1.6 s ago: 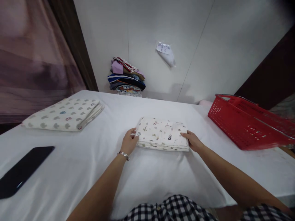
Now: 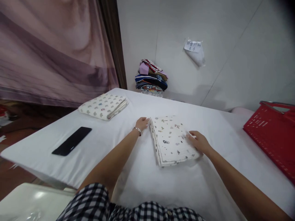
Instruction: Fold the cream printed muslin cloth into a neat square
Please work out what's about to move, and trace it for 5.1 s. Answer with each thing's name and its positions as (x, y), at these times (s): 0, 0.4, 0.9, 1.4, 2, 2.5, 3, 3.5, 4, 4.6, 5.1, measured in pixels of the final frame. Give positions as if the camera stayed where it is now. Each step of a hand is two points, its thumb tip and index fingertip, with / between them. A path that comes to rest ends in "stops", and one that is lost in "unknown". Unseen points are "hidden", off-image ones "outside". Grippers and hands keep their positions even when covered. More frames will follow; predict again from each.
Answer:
left hand: (150, 119)/(147, 119) (154, 136)/(153, 137) (156, 142)/(155, 145) (161, 148)/(156, 152) (159, 148)/(155, 152) (160, 146)/(156, 152) (158, 149)/(155, 154) (158, 145)/(155, 148) (159, 142)/(155, 147) (155, 135)/(153, 138) (150, 121)/(147, 120)
right hand: (187, 136)/(188, 134) (159, 145)/(155, 137) (166, 148)/(164, 148) (163, 165)/(166, 161) (163, 169)/(164, 163) (166, 158)/(166, 162) (163, 170)/(162, 167) (164, 161)/(163, 163) (162, 166)/(162, 169) (162, 164)/(160, 166) (163, 162)/(161, 167)

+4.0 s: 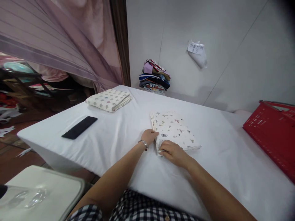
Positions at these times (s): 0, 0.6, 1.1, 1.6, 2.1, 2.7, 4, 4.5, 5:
left hand: (159, 133)/(155, 137) (156, 127)/(154, 130) (151, 115)/(149, 114) (149, 115)/(151, 113) (162, 116)/(161, 112) (164, 122)/(161, 117) (169, 152)/(168, 148) (166, 148)/(166, 150) (163, 151)/(163, 153)
right hand: (161, 152)/(161, 155) (161, 151)/(160, 152) (162, 148)/(160, 153) (160, 148)/(159, 152) (160, 148)/(158, 151) (175, 136)/(171, 133) (184, 148)/(180, 146) (185, 147)/(181, 145) (184, 149)/(180, 147)

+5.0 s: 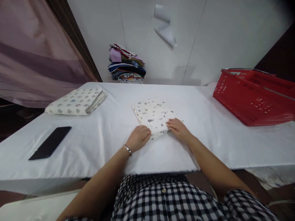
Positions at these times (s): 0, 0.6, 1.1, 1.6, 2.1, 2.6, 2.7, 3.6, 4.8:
left hand: (150, 135)/(152, 137) (152, 135)/(153, 134) (156, 139)/(153, 135) (155, 135)/(152, 137) (154, 135)/(153, 136) (153, 133)/(152, 135) (154, 135)/(152, 137) stops
right hand: (170, 128)/(166, 127) (176, 123)/(172, 122) (175, 127)/(171, 123) (175, 124)/(171, 123) (174, 124)/(170, 123) (174, 123)/(170, 122) (174, 124)/(170, 122) (181, 123)/(178, 117) (183, 122)/(179, 118)

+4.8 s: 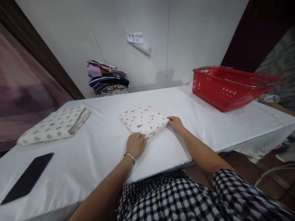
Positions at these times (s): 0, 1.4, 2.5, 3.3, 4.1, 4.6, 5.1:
cream muslin cloth with small prints: (144, 121) (150, 110) (148, 106) stops
left hand: (146, 139)/(146, 137) (136, 96)/(130, 96) (135, 120)/(136, 119) stops
right hand: (170, 122)/(166, 119) (158, 99)/(161, 98) unknown

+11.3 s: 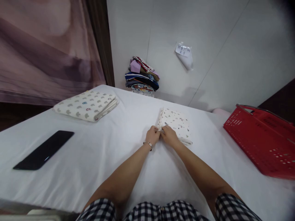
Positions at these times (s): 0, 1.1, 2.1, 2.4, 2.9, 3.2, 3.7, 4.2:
right hand: (161, 132)/(161, 133) (177, 140)/(178, 132) (189, 142)/(190, 136) (189, 141)/(189, 136) (195, 143)/(193, 137) (192, 142)/(190, 134) (174, 129)/(172, 126) (161, 115)/(161, 112)

